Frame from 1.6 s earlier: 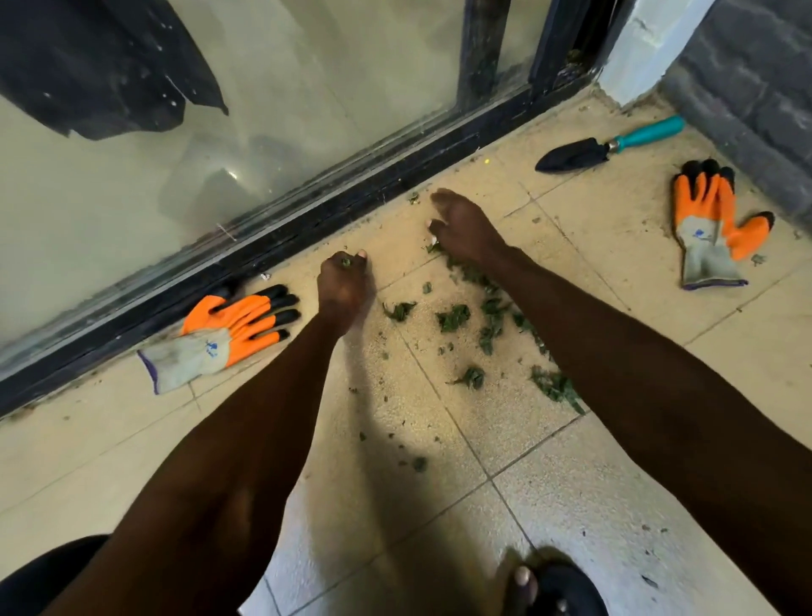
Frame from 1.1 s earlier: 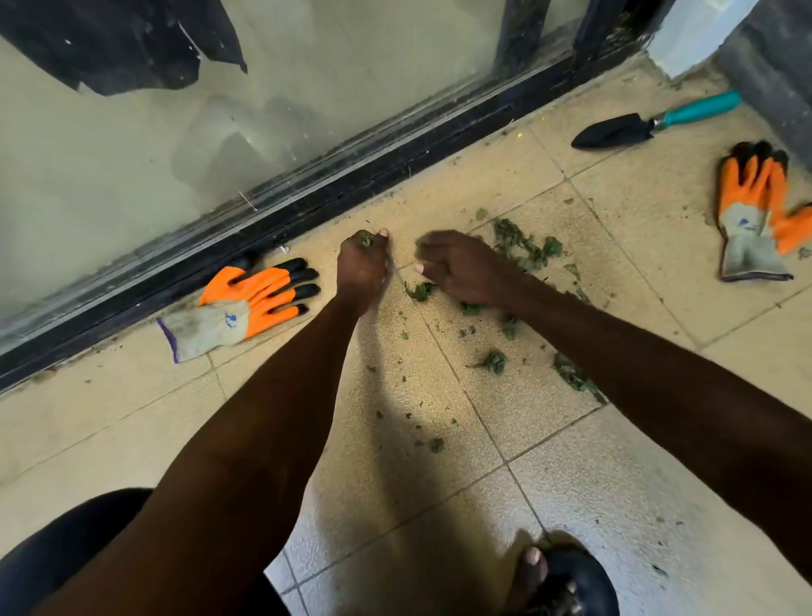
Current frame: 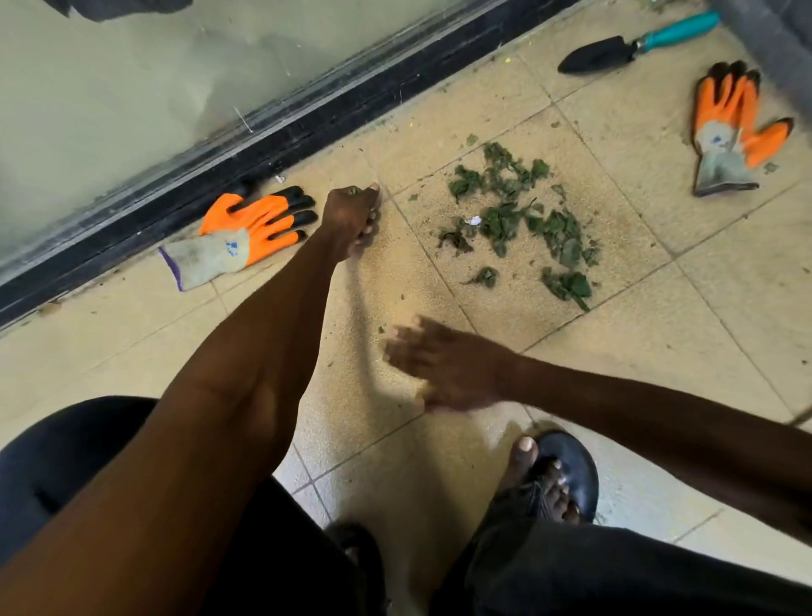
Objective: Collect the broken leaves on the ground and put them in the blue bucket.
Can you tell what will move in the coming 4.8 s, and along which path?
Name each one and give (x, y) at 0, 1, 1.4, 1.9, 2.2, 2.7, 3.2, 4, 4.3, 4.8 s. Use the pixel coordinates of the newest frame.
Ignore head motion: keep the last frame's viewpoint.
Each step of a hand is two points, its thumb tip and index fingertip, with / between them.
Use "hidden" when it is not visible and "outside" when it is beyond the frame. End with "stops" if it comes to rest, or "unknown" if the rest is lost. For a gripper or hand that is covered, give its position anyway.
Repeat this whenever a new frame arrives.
bunch of broken green leaves: (514, 222) (532, 216) (502, 226) (537, 241) (530, 237) (511, 237) (514, 242) (513, 243) (499, 240) (492, 237)
left hand: (374, 189)/(369, 207) (356, 170)/(366, 183) (431, 171)/(433, 189) (464, 181)/(467, 195) (485, 190)/(488, 205) (475, 204)/(478, 217) (490, 224)/(505, 242) (528, 220)/(533, 227) (499, 216)/(516, 219) (503, 203)/(507, 208)
right hand: (415, 401)/(390, 351) (412, 211)/(447, 177) (456, 174)/(464, 142) (571, 284)/(628, 219) (560, 274)/(572, 238) (525, 283)/(514, 217) (563, 256)/(559, 252) (541, 242)/(528, 237) (530, 222)/(524, 221) (533, 230)/(547, 201)

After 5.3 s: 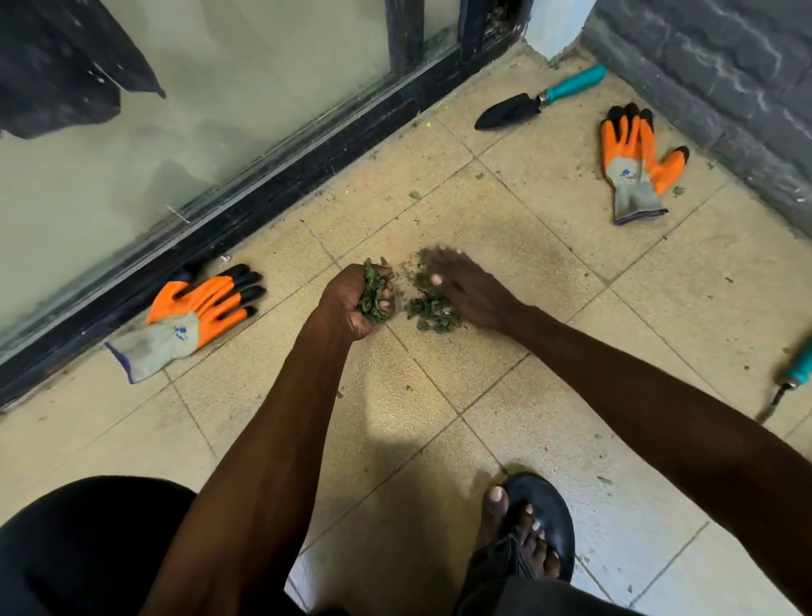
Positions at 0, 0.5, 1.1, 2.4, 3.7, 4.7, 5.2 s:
bunch of broken green leaves: (373, 291) (366, 302) (364, 311) (405, 326) (384, 306) (338, 303) (330, 306)
left hand: (389, 278)/(387, 279) (380, 288)/(380, 288) (377, 293)/(377, 298) (408, 314)/(422, 306) (394, 292)/(383, 288) (345, 290)/(330, 291) (336, 292)/(328, 289)
right hand: (437, 277)/(430, 253) (409, 290)/(399, 276) (382, 323)/(396, 269) (495, 293)/(490, 279) (442, 309)/(480, 283) (410, 346)/(470, 325) (371, 315)/(387, 279)

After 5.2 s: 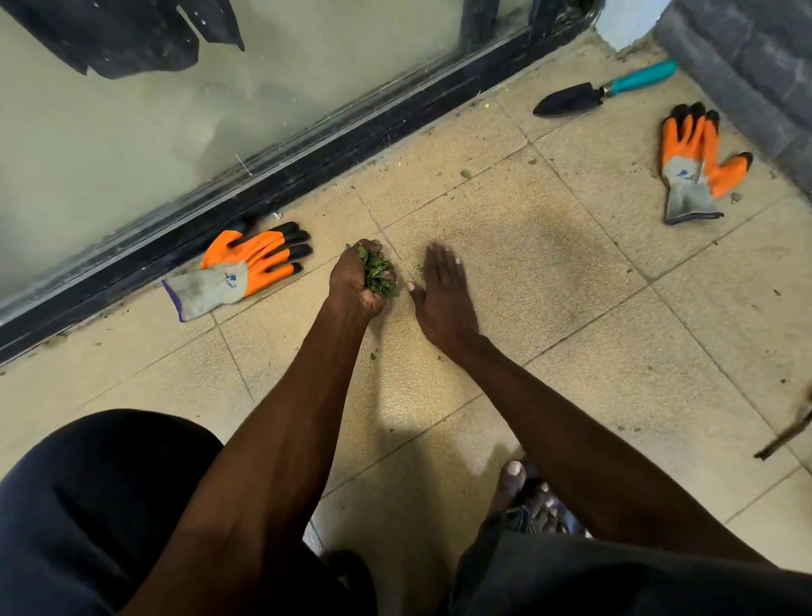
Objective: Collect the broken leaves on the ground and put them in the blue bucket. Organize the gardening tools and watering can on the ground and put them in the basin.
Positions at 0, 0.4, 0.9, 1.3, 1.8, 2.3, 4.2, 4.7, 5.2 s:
bunch of broken green leaves: (376, 269) (392, 274) (415, 280) (377, 278) hidden hidden outside stops
left hand: (383, 257)/(376, 253) (398, 261)/(390, 259) (422, 266)/(415, 263) (359, 214)/(324, 215) unknown
right hand: (413, 284)/(431, 251) (470, 320)/(440, 296) (471, 317)/(466, 312) (487, 203)/(465, 176) unknown

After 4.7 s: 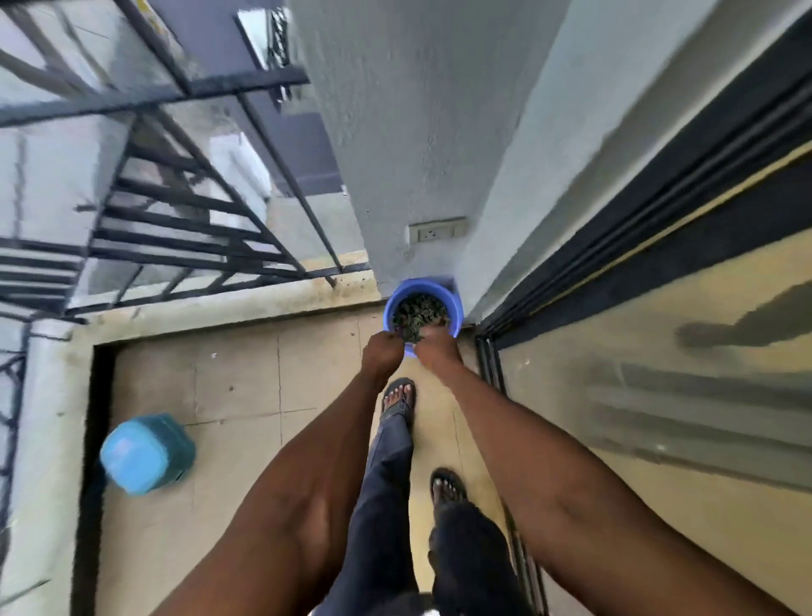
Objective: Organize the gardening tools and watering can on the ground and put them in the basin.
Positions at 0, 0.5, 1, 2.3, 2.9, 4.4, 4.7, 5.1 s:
left hand: (394, 347)/(401, 354) outside outside outside outside outside outside outside
right hand: (423, 351)/(416, 354) (343, 613)/(348, 586) outside outside outside outside outside outside

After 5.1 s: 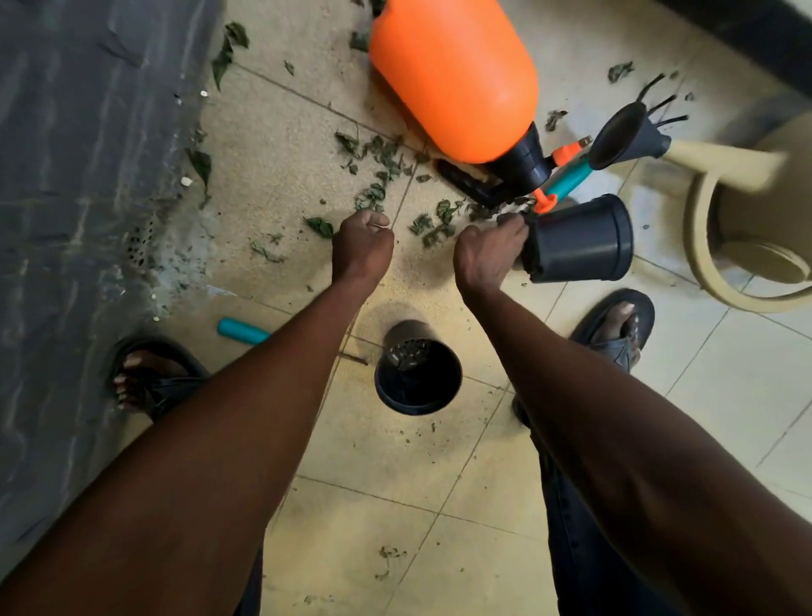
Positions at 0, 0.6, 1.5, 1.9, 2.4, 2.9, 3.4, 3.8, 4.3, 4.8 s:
bunch of broken green leaves: (387, 178) (387, 178) (387, 178) (387, 178) (387, 178) (387, 178) (399, 170) (405, 159) (412, 170) (396, 167)
black plastic flower pot: (579, 240) (579, 240) (579, 240) (579, 240) (579, 240) (607, 260) (603, 238) stops
orange spray bottle: (462, 83) (480, 52) (265, 390) (237, 393) stops
teal-handled hand rake: (591, 160) (591, 160) (591, 160) (591, 160) (591, 160) (608, 170) (613, 156) stops
left hand: (384, 236)/(392, 223) (359, 227)/(371, 219) (169, 372)/(188, 364) (198, 362)/(206, 334) (296, 266)/(247, 246) (351, 240)/(338, 190) (386, 220)/(389, 180) (440, 135)/(445, 93) (463, 147)/(448, 69) outside
right hand: (479, 235)/(502, 216) (460, 151)/(501, 158) (305, 455)/(327, 428) (329, 367)/(318, 343) (439, 243)/(485, 223) (516, 233)/(564, 207) (498, 169)/(541, 137) (542, 99)/(597, 64) (502, 81)/(508, 36) outside

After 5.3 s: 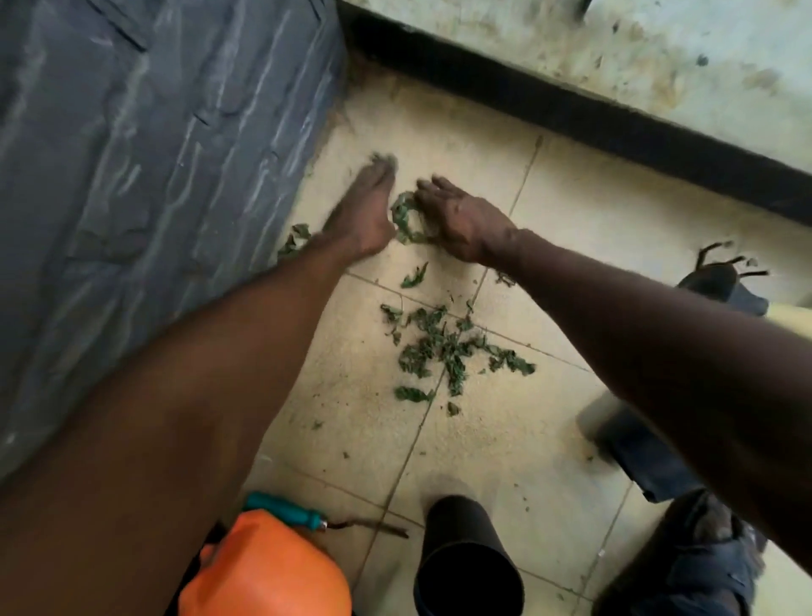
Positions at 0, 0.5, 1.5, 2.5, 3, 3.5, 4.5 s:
bunch of broken green leaves: (440, 340) (428, 325) (416, 327) (424, 349) (408, 345) (415, 368) (393, 402)
left hand: (376, 220)/(388, 153) (290, 363)/(244, 333) (346, 279)/(328, 211) (383, 373)/(349, 322) (358, 415)/(354, 386) (379, 429)/(385, 414) (383, 396)/(401, 397)
right hand: (426, 221)/(416, 184) (491, 314)/(511, 261) (421, 253)/(428, 223) (531, 375)/(547, 350) (418, 389)/(410, 290) (420, 361)/(422, 354) (391, 418)/(378, 416)

